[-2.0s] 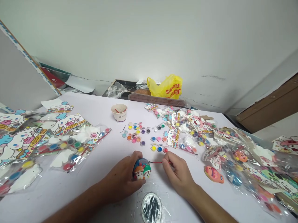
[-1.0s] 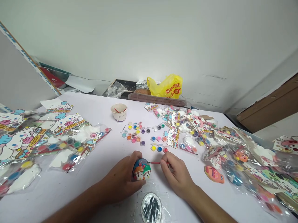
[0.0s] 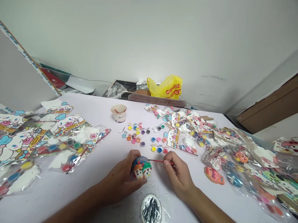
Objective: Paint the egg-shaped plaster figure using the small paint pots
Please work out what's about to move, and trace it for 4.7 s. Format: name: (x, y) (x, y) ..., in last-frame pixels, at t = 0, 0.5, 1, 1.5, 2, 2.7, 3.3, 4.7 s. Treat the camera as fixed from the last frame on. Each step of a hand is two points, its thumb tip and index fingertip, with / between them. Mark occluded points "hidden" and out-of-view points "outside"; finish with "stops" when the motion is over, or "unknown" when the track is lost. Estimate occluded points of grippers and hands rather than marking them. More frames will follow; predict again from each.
egg-shaped painted plaster figure: (142, 168) (142, 169) (142, 169) (141, 169) (142, 170) (142, 171) (142, 170) (144, 174)
left hand: (144, 178)/(141, 159) (143, 179)/(140, 160) (143, 179)/(141, 160) (142, 179)/(141, 161) (141, 178)/(142, 162) (140, 181)/(143, 164) (140, 180)/(142, 164) (140, 185)/(145, 168)
right hand: (166, 160)/(167, 168) (165, 161)/(167, 170) (166, 160)/(167, 169) (165, 160)/(168, 170) (163, 159)/(166, 168) (166, 155)/(168, 169) (164, 156)/(165, 165) (159, 159)/(163, 166)

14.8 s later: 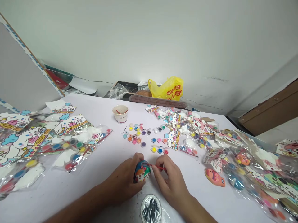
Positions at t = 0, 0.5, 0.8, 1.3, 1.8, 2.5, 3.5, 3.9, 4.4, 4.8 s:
egg-shaped painted plaster figure: (142, 172) (143, 163) (141, 152) stops
thin red paintbrush: (152, 166) (156, 158) (150, 149) (151, 148) (154, 147) (153, 150) stops
left hand: (141, 181)/(143, 166) (143, 171)/(144, 156) (142, 159)/(142, 145) (140, 160)/(142, 145) (141, 159)/(142, 146) (140, 160)/(142, 146) (140, 160)/(142, 148) stops
right hand: (156, 166)/(158, 172) (157, 158)/(159, 164) (149, 149)/(152, 153) (149, 147)/(153, 153) stops

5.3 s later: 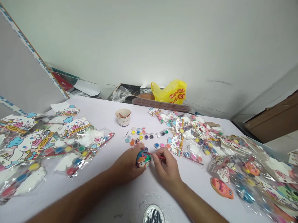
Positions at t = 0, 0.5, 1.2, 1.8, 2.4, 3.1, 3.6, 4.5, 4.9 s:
egg-shaped painted plaster figure: (143, 159) (143, 159) (143, 159) (143, 159) (143, 158) (143, 159) (141, 161) (140, 164) (141, 168)
thin red paintbrush: (155, 155) (156, 153) (157, 154) (158, 154) (159, 154) (158, 155) (170, 160) (174, 157) (170, 158)
left hand: (143, 166)/(145, 152) (143, 166)/(145, 153) (143, 167)/(145, 153) (143, 166)/(145, 152) (143, 166)/(145, 151) (143, 166)/(145, 152) (140, 168)/(143, 151) (137, 173)/(143, 156) (138, 178)/(143, 161)
right hand: (154, 154)/(157, 160) (156, 153)/(159, 160) (158, 154)/(162, 162) (158, 153)/(163, 161) (158, 153)/(162, 161) (159, 154)/(164, 161) (172, 158)/(176, 170) (176, 155)/(176, 166) (171, 155)/(172, 165)

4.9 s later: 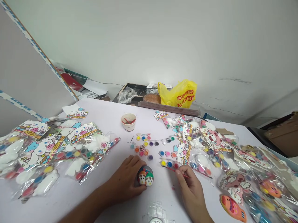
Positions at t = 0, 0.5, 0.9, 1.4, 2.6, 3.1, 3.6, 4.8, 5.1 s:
right hand: (178, 169)/(178, 177) (177, 168)/(177, 172) (177, 168)/(177, 171) (175, 170)/(178, 179) (175, 169)/(178, 180) (175, 169)/(178, 180) stops

